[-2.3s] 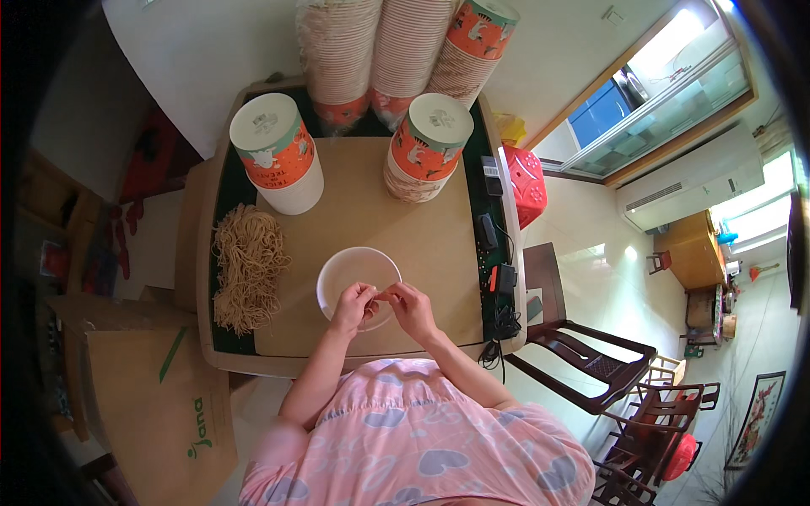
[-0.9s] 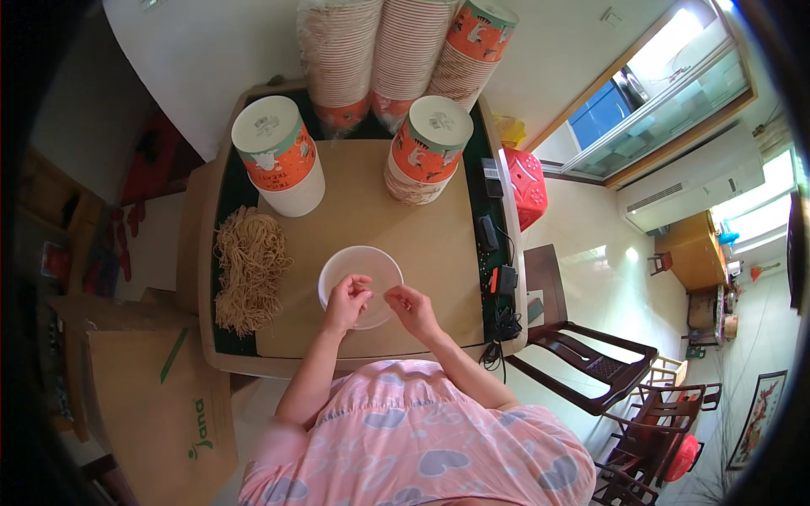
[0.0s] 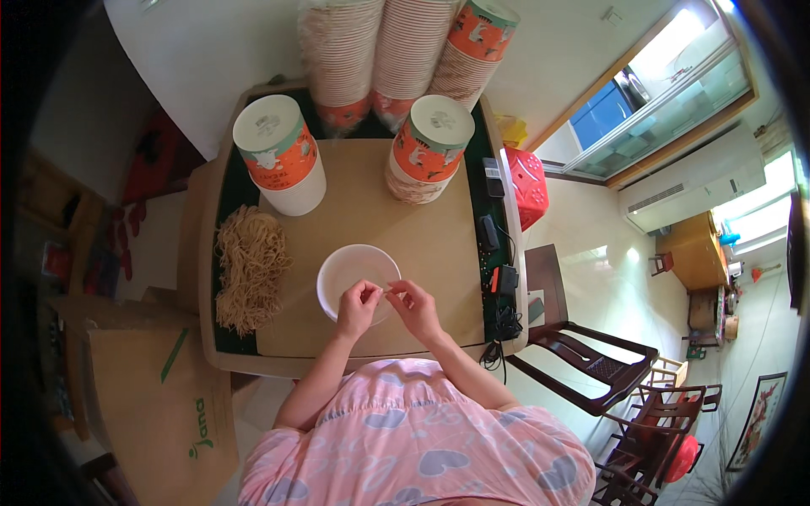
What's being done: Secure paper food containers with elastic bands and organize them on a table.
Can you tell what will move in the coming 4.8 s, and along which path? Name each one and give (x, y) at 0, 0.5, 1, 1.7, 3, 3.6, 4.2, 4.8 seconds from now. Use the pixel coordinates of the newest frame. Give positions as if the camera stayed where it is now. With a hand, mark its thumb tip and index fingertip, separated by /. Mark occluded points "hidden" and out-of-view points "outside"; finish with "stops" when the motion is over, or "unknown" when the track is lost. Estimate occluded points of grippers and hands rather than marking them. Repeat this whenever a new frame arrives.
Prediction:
white and orange paper bucket: (358, 285) (358, 285) (359, 286) (371, 258) (375, 241) (370, 255) (367, 255) (372, 261)
thin tan string: (385, 292) (393, 298) (405, 308) (408, 263) (389, 281) (380, 301) (370, 277) (373, 283)
left hand: (379, 290)/(379, 293) (385, 301)/(387, 304) (408, 320)/(409, 327) (369, 295)/(380, 285) (384, 282)/(388, 275) (370, 301)/(362, 285) (375, 277)/(373, 275) (379, 288)/(382, 275)
right hand: (391, 296)/(392, 291) (400, 295)/(400, 291) (403, 301)/(405, 296) (407, 226)/(408, 224) (410, 291)/(402, 281) (417, 315)/(414, 311) (399, 317)/(396, 314) (397, 282)/(403, 276)

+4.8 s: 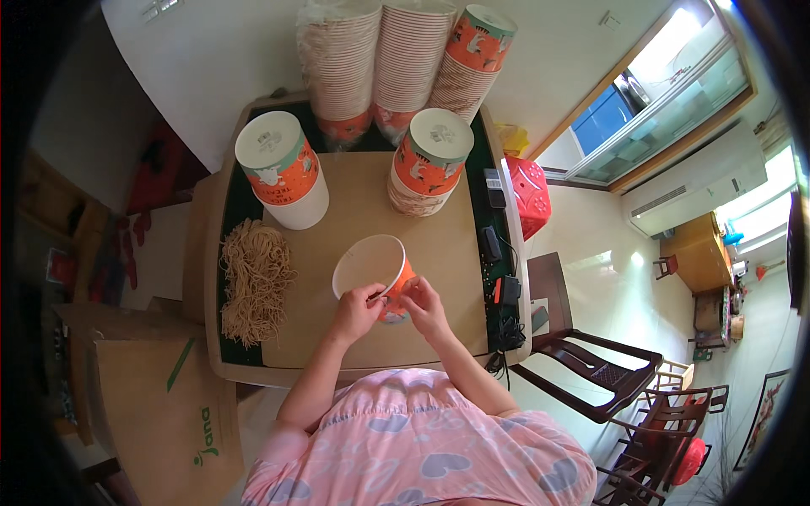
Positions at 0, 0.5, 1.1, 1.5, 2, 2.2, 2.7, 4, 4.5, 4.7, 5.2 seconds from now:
white and orange paper bucket: (375, 275) (373, 277) (373, 278) (374, 279) (372, 286) (372, 287) (370, 298) (371, 299) (369, 299) (364, 298) (357, 301)
left hand: (383, 301)/(385, 289) (382, 301)/(388, 286) (388, 304)/(393, 290) (395, 306)/(400, 297) (396, 309)/(400, 306) (399, 309)/(400, 307) (398, 307)/(394, 305) (397, 310)/(393, 307) (395, 310)/(392, 307) (395, 310)/(389, 310) (390, 309)/(384, 308)
right hand: (400, 295)/(406, 289) (397, 299)/(402, 295) (398, 299)/(402, 295) (403, 302)/(408, 298) (405, 310)/(409, 305) (406, 310)/(409, 305) (413, 303)/(414, 297) (415, 302)/(415, 298) (416, 303)/(416, 296) (412, 303)/(412, 294) (402, 309)/(400, 290)

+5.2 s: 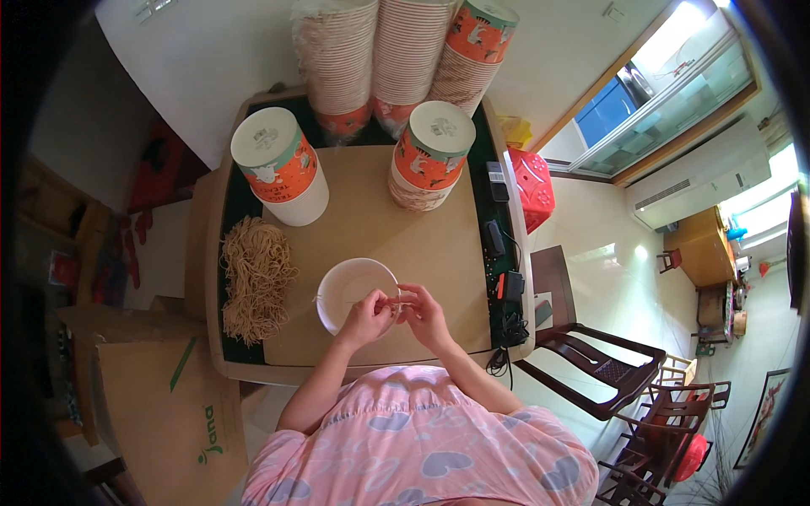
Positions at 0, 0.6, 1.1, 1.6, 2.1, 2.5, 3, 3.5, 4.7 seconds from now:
thin tan string: (389, 302) (386, 311) (385, 307) (387, 304) (380, 295) (368, 296) (390, 301) (395, 300) (397, 305)
left hand: (391, 306)/(385, 305) (380, 318)/(375, 315) (374, 315)/(373, 299) (379, 304)/(378, 303) (387, 307)/(385, 304) (393, 308)/(391, 306) (389, 304)/(388, 303) (397, 301)/(394, 302) (396, 300)/(399, 304)
right hand: (403, 306)/(401, 287) (399, 305)/(402, 286) (397, 302)/(401, 289) (413, 295)/(413, 288) (408, 300)/(408, 293) (406, 300)/(406, 293) (399, 307)/(400, 302) (404, 305)/(405, 298) (402, 310)/(406, 306)

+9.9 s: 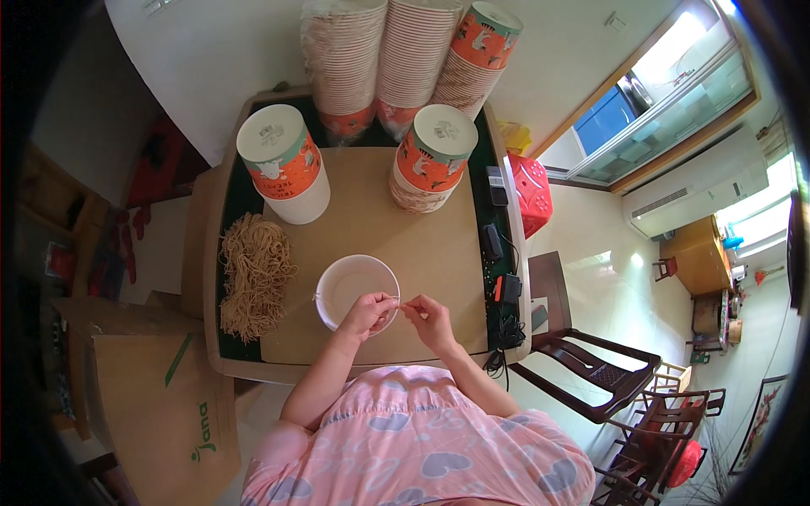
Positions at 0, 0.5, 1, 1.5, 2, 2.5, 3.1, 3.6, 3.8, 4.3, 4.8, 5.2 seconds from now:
white and orange paper bucket: (358, 295) (358, 295) (357, 295) (357, 295) (360, 298) (360, 311) (361, 314) (361, 316) stops

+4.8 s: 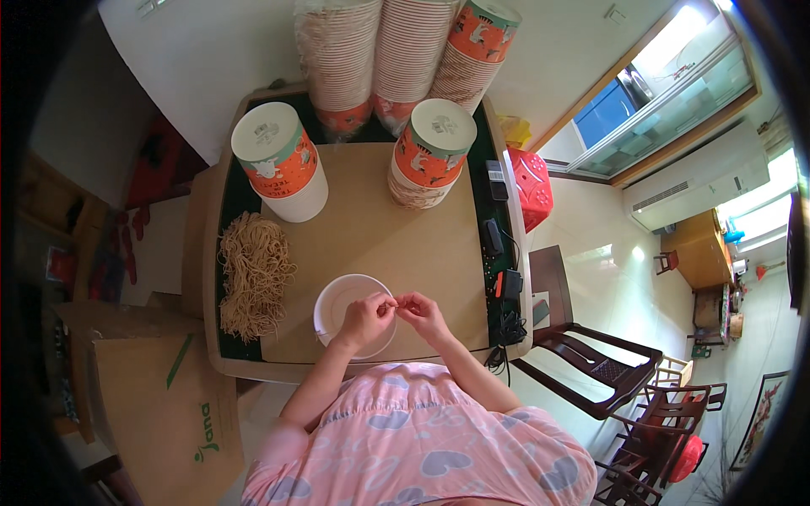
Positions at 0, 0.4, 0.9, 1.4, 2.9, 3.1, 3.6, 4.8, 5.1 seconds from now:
thin tan string: (395, 304) (394, 301) (394, 302) (395, 302) (378, 303) stops
left hand: (392, 308)/(392, 305) (391, 306)/(388, 303) (390, 305)/(387, 303) (393, 306)/(390, 303) (373, 304)/(374, 306) (372, 305)/(373, 304) (379, 306)/(380, 303) (373, 295)/(376, 302) (376, 299)/(377, 304)

